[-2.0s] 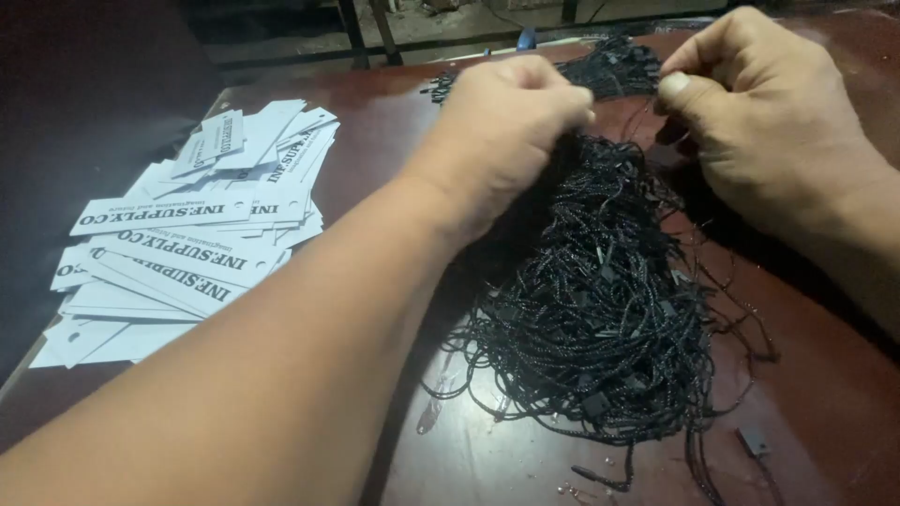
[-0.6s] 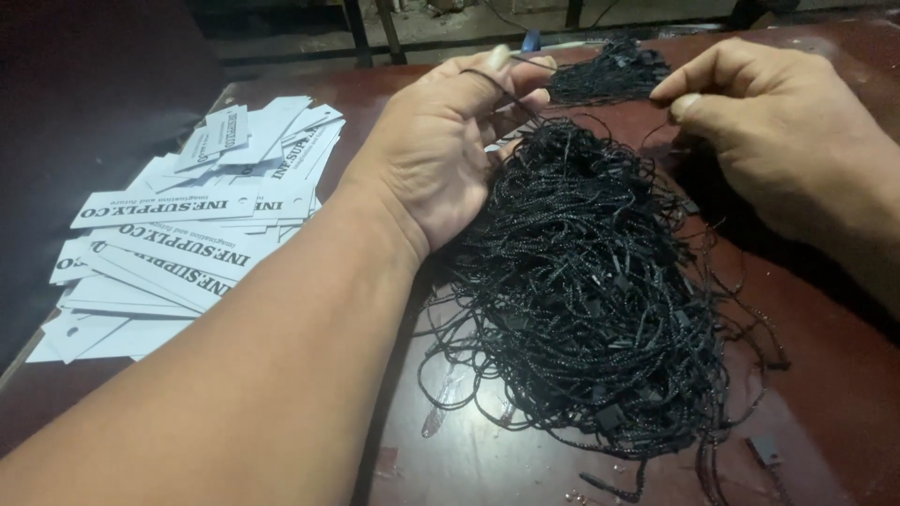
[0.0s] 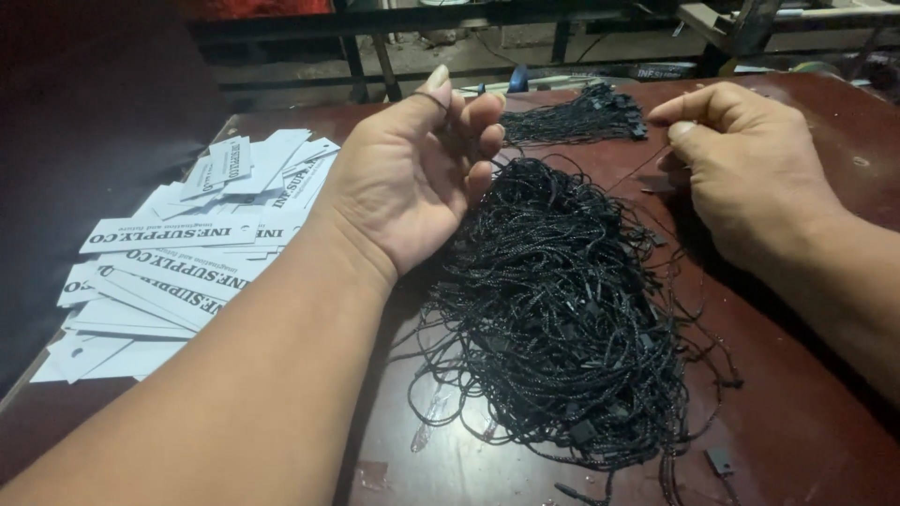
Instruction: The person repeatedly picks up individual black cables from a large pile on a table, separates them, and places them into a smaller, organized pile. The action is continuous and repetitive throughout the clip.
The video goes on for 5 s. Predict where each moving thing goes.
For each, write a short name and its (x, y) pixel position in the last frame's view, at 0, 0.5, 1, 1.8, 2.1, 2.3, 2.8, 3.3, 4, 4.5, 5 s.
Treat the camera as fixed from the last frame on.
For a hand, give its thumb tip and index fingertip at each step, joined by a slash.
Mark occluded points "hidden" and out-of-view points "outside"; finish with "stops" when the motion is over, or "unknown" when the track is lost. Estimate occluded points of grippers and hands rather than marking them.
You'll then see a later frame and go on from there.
black tag string: (570, 108) (584, 111) (564, 116) (545, 142) (543, 145) (548, 143) (548, 142) hidden hidden hidden hidden
black tag string: hidden hidden hidden hidden hidden hidden hidden hidden hidden (624, 197) (650, 165)
left hand: (450, 79)/(466, 100) (457, 116)/(451, 138) (495, 106)/(486, 60) (428, 141)/(438, 143) (420, 149)/(444, 145) (434, 142)/(454, 141) (458, 132)/(447, 124) (486, 66)/(502, 76) (574, 137)/(515, 199) (590, 221)/(579, 186) (646, 200)/(650, 192)
right hand: (674, 131)/(650, 125) (722, 96)/(723, 100) (655, 118)/(653, 104) (647, 133)/(655, 142) (641, 132)/(652, 139) (648, 122)/(644, 142) (676, 120)/(659, 114) (648, 155)/(657, 157) (644, 225)/(641, 211) (645, 210)/(666, 199) (669, 129)/(665, 141)

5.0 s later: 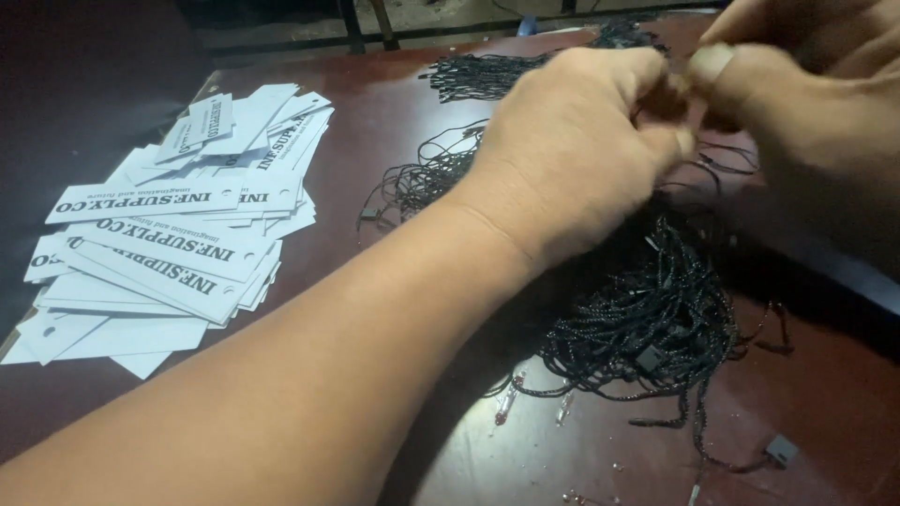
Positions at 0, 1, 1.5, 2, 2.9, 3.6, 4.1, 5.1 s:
black tag string: (682, 98) (593, 61) (634, 81) (574, 79) hidden hidden hidden hidden
black tag string: hidden hidden hidden hidden hidden (630, 113) (686, 97) (578, 88)
left hand: (678, 138)/(681, 131) (449, 33)/(458, 59) (504, 69)/(504, 102) (443, 74)/(445, 92) (400, 50)/(399, 44) (584, 163)/(566, 138) (677, 88)/(666, 80) (455, 99)/(447, 120)
right hand: (706, 55)/(701, 69) (731, 73)/(728, 74) (758, 44)/(749, 67) (704, 58)/(706, 85) (717, 40)/(701, 39) (638, 66)/(645, 87) (656, 91)/(632, 54) (707, 56)/(706, 57)

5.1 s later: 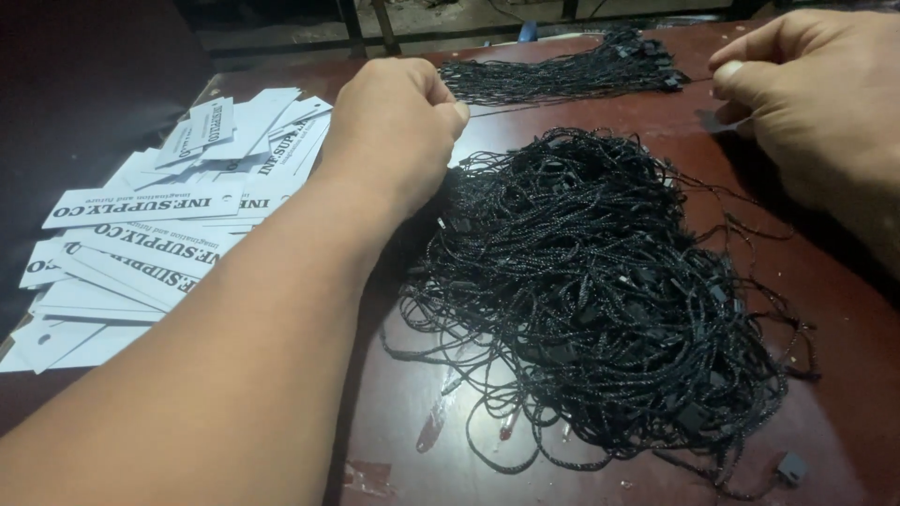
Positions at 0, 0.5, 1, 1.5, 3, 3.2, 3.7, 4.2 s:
black tag string: hidden hidden hidden hidden (639, 158) (658, 139) (669, 107) (617, 110)
left hand: (460, 108)/(452, 130) (458, 95)/(450, 102) (440, 69)/(437, 68) (459, 52)/(452, 94) (603, 166)/(575, 139) (629, 107)/(591, 117) (626, 90)/(611, 118) (623, 72)/(606, 93)
right hand: (714, 67)/(713, 67) (676, 85)/(691, 95) (706, 70)/(693, 63) (634, 144)/(629, 154) (651, 178)/(667, 182) (665, 135)/(676, 149) (667, 72)/(657, 63) (616, 125)/(596, 93)

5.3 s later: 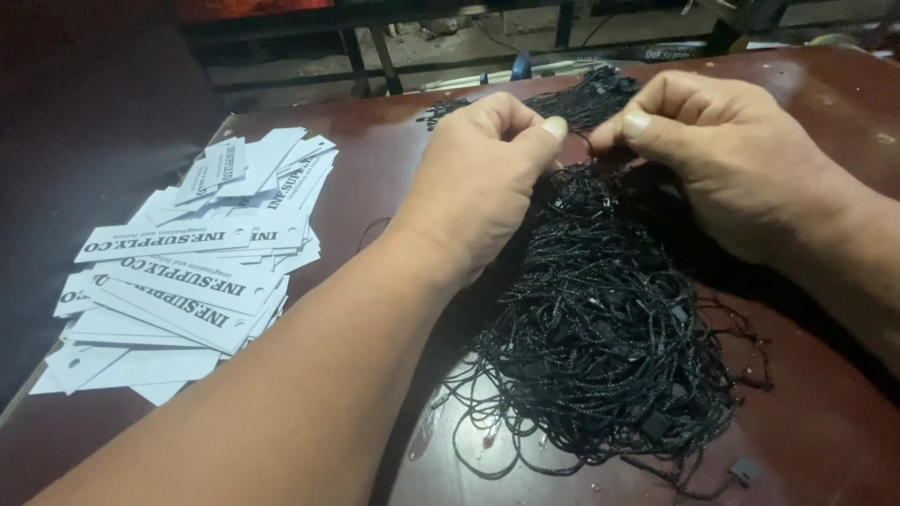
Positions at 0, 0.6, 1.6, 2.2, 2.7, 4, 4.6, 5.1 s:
black tag string: (582, 138) (615, 132) (566, 85) (550, 152) (550, 152) (545, 132) (548, 133) hidden
left hand: (562, 124)/(543, 157) (575, 174)/(553, 181) (440, 73)/(437, 59) (408, 141)/(433, 127) (440, 174)/(455, 151) (476, 161)/(448, 141) (438, 130)/(429, 97) (542, 161)/(534, 177)
right hand: (617, 120)/(605, 141) (680, 87)/(651, 98) (683, 99)/(688, 92) (671, 128)/(674, 104) (678, 134)/(666, 125) (642, 154)/(632, 161) (650, 145)/(650, 131) (629, 176)/(622, 163)

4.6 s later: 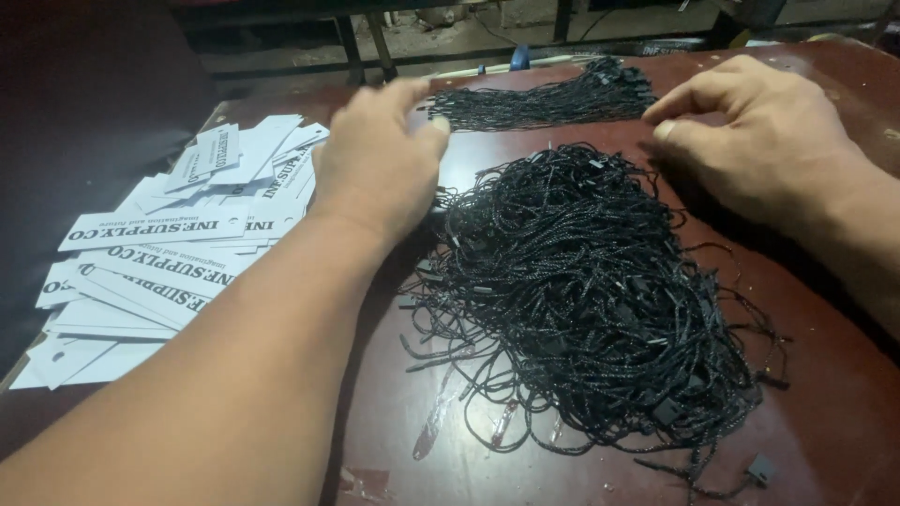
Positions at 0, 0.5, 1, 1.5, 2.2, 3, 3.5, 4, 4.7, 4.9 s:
black tag string: hidden (584, 151) (528, 135) (574, 135) (578, 103) (560, 112) (551, 124) (531, 138) (538, 141) (553, 141)
left hand: (438, 119)/(429, 86) (546, 150)/(538, 167) (513, 101)/(514, 104) (572, 118)/(555, 108) (492, 134)/(517, 106) (429, 69)/(458, 112) (437, 137)/(441, 155) (385, 167)/(417, 133) (404, 173)/(450, 187) (463, 160)/(452, 148)
right hand: (652, 137)/(652, 124) (631, 169)/(623, 156) (646, 134)/(644, 126) (570, 125)/(592, 108) (641, 74)/(645, 104) (674, 96)/(677, 107) (657, 115)/(668, 124) (667, 132)/(652, 124) (667, 139)/(631, 129) (671, 135)/(660, 121)

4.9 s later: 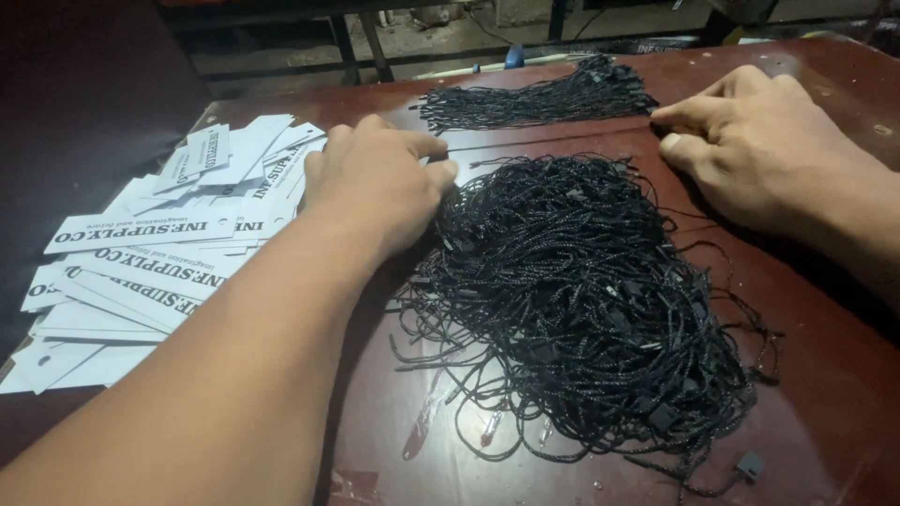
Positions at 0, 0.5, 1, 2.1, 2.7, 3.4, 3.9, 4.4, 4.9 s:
black tag string: hidden hidden hidden (638, 148) (627, 152) (599, 159) (609, 137) (606, 138) (595, 141)
left hand: (454, 159)/(444, 147) (482, 140)/(434, 106) (426, 111)/(406, 103) (444, 130)/(423, 124) (441, 117)/(429, 110) (588, 171)/(587, 98) (621, 157)/(635, 137) (553, 147)/(544, 164) (587, 179)/(567, 190)
right hand: (665, 133)/(654, 119) (651, 131)/(656, 89) (629, 173)/(618, 156) (664, 124)/(664, 149) (666, 150)/(656, 142) (630, 148)/(612, 140) (615, 110)/(633, 103) (673, 100)/(676, 105) (640, 121)/(646, 125)

